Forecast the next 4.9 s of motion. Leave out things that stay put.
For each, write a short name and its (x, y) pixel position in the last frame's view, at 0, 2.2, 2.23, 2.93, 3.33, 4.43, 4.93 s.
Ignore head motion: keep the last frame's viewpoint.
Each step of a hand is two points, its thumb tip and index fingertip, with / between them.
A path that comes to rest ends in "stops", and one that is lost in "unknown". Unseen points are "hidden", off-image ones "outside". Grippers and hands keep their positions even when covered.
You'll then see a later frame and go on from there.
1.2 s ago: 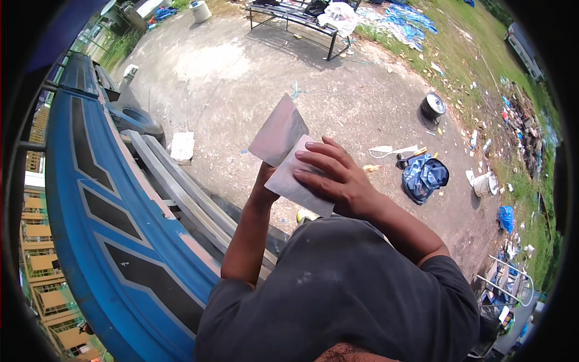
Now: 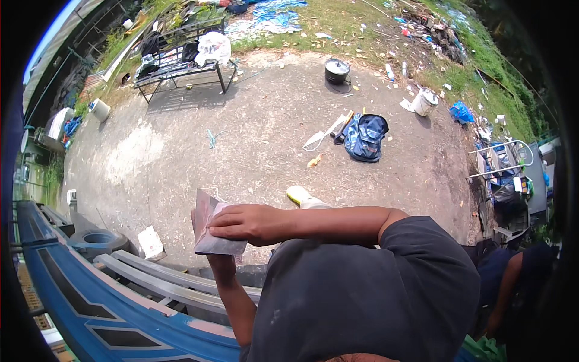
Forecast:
thin metal putty spreader: (208, 207) (283, 195) (286, 184) (278, 175) (290, 187) (292, 182) (281, 189)
thin metal putty spreader: (222, 235) (291, 179) (292, 156) (301, 189) (288, 155) (312, 164) (313, 212)
left hand: (234, 239)/(212, 215) (298, 192)/(285, 183) (300, 186)/(286, 178) (304, 192)/(285, 175) (308, 196)/(287, 180) (301, 185)/(285, 178) (307, 204)/(298, 193)
right hand: (237, 238)/(214, 233) (307, 186)/(289, 180) (305, 174)/(288, 165) (307, 175)/(293, 168) (300, 163)/(289, 158) (321, 169)/(304, 165) (316, 195)/(298, 193)

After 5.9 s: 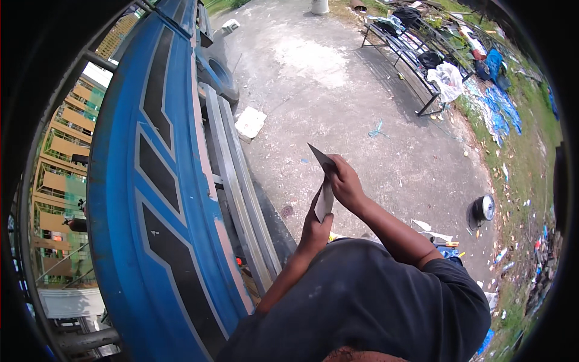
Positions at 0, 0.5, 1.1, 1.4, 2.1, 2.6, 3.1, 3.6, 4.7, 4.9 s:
thin metal putty spreader: (324, 200) (270, 197) (298, 174) (290, 150) (296, 166) (317, 119) (330, 173) (316, 145) (311, 156) (311, 181)
thin metal putty spreader: (321, 159) (296, 161) (309, 136) (332, 173) (340, 118) (294, 140) (305, 137) (306, 160) (293, 140) (284, 152)
left hand: (327, 211)/(321, 193) (251, 196)/(262, 188) (299, 179)/(296, 174) (290, 159)/(288, 153) (297, 175)/(282, 153) (311, 155)/(311, 149) (324, 148)/(312, 138) (327, 163)/(298, 143) (317, 166)/(299, 150) (312, 170)/(295, 153)
right hand: (326, 175)/(321, 160) (300, 170)/(292, 153) (308, 125)/(316, 120) (332, 158)/(333, 147) (347, 113)/(343, 117) (332, 143)/(324, 163) (346, 169)/(326, 161) (332, 158)/(309, 141) (328, 163)/(307, 145) (323, 174)/(304, 156)

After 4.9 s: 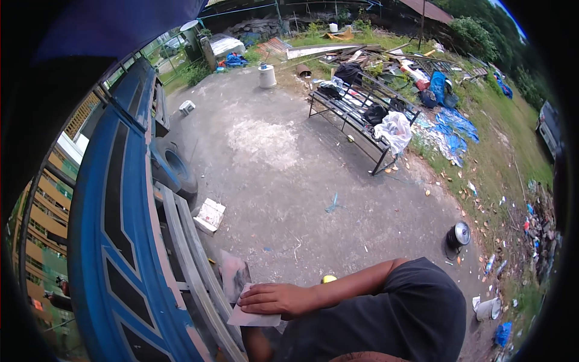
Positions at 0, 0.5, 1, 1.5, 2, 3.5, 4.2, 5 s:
thin metal putty spreader: (254, 310) (247, 285) (257, 262) (260, 268) (261, 242) (265, 313) (258, 268) (277, 263)
thin metal putty spreader: (234, 275) (239, 268) (261, 282) (261, 282) (267, 286) (256, 274) (261, 286) (254, 290)
left hand: (261, 288)/(244, 274) (266, 293)/(256, 279) (271, 291)/(255, 276) (273, 287)/(256, 270) (264, 298)/(264, 285) (273, 297)/(267, 289) (274, 290)/(264, 281) (239, 301)/(246, 290)
right hand: (266, 300)/(244, 293) (270, 291)/(245, 282) (266, 282)/(246, 269) (266, 276)/(251, 265) (269, 250)/(262, 242) (279, 301)/(255, 298) (272, 283)/(251, 273) (281, 270)/(265, 260)

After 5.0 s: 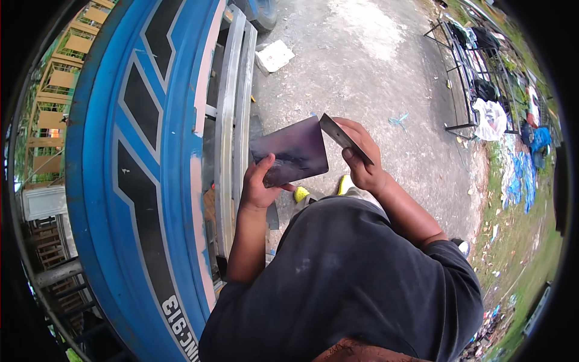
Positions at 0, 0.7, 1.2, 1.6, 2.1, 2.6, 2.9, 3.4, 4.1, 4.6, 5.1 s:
thin metal putty spreader: (344, 138) (346, 116) (328, 135) (348, 145) (343, 123) (293, 168) (292, 168) (281, 199) (289, 266) (307, 284) (300, 283)
thin metal putty spreader: (290, 151) (300, 154) (308, 145) (296, 128) (287, 144) (309, 142) (316, 141) (298, 237) (303, 293) (295, 288) (318, 276)
left hand: (266, 156)/(280, 146) (298, 172)/(297, 153) (311, 156)/(308, 145) (284, 144)/(291, 126) (283, 158)/(280, 140) (311, 178)/(308, 169) (304, 183)/(303, 175) (308, 226)/(288, 205) (310, 275)/(292, 259) (316, 290)/(289, 279) (292, 290)/(279, 285)
right hand: (342, 149)/(333, 125) (351, 104)/(355, 89) (328, 120)/(332, 110) (354, 141)/(355, 127) (355, 120)/(349, 116) (313, 159)/(313, 165) (323, 145)/(305, 156) (315, 233)/(288, 234) (314, 294)/(297, 298) (308, 293)/(291, 296) (326, 283)/(311, 269)

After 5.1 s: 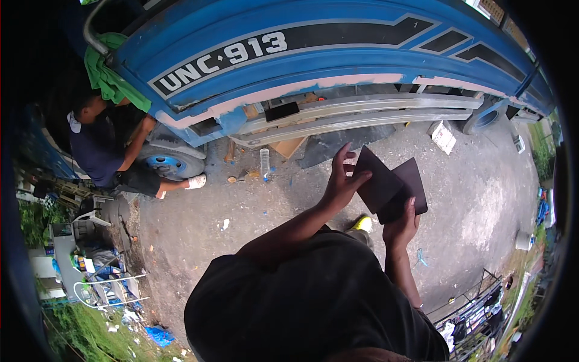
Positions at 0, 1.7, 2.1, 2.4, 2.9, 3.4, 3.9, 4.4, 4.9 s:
thin metal putty spreader: (376, 179) hidden (285, 271) (237, 251) (179, 223) (163, 200) (180, 222) (191, 224) (211, 200)
thin metal putty spreader: (408, 190) (357, 286) (280, 287) (229, 261) (212, 226) (182, 237) (189, 246) (197, 248) (217, 225)
left hand: (366, 173)/(362, 158) (331, 289)/(359, 272) (277, 280)/(296, 259) (236, 262)/(243, 242) (174, 231)/(180, 219) (160, 211)/(164, 205) (164, 210)/(176, 206) (181, 223)/(185, 223) (169, 231)/(174, 234)
right hand: (412, 197)/(406, 182) (351, 293)/(361, 280) (279, 291)/(282, 278) (230, 269)/(227, 255) (211, 222)/(226, 215) (179, 229)/(199, 222) (189, 239)/(197, 234) (196, 242)/(204, 236) (211, 218)/(222, 208)

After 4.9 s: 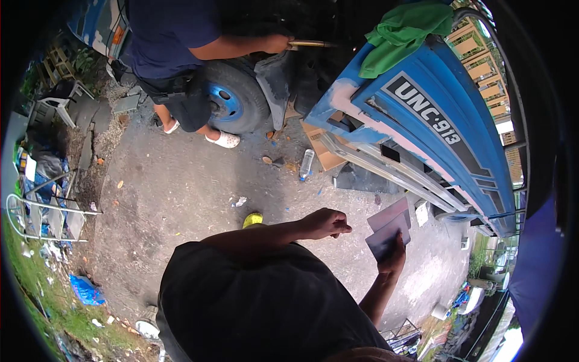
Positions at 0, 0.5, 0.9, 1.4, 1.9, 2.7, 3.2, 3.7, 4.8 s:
thin metal putty spreader: (389, 215) (396, 197) (404, 204) (396, 233) (383, 255) (370, 250) (378, 254) (389, 258) (360, 259)
thin metal putty spreader: (388, 238) (394, 221) (391, 227) (361, 233) (384, 236) (372, 229) (378, 237) (371, 236) (383, 228)
left hand: (350, 230)/(340, 232) (337, 228)/(332, 221) (349, 251)/(362, 227) (343, 240)/(349, 236) (363, 251)/(371, 243) (350, 245)/(360, 237) (355, 249)/(374, 240) (372, 224)/(375, 208) (376, 234)/(377, 229)
right hand: (401, 234)/(394, 226) (407, 218)/(399, 209) (402, 231)/(398, 219) (389, 254)/(387, 243) (375, 261)/(395, 250) (364, 259)/(385, 247) (370, 258)/(386, 248) (393, 267)/(391, 256) (378, 253)/(381, 247)

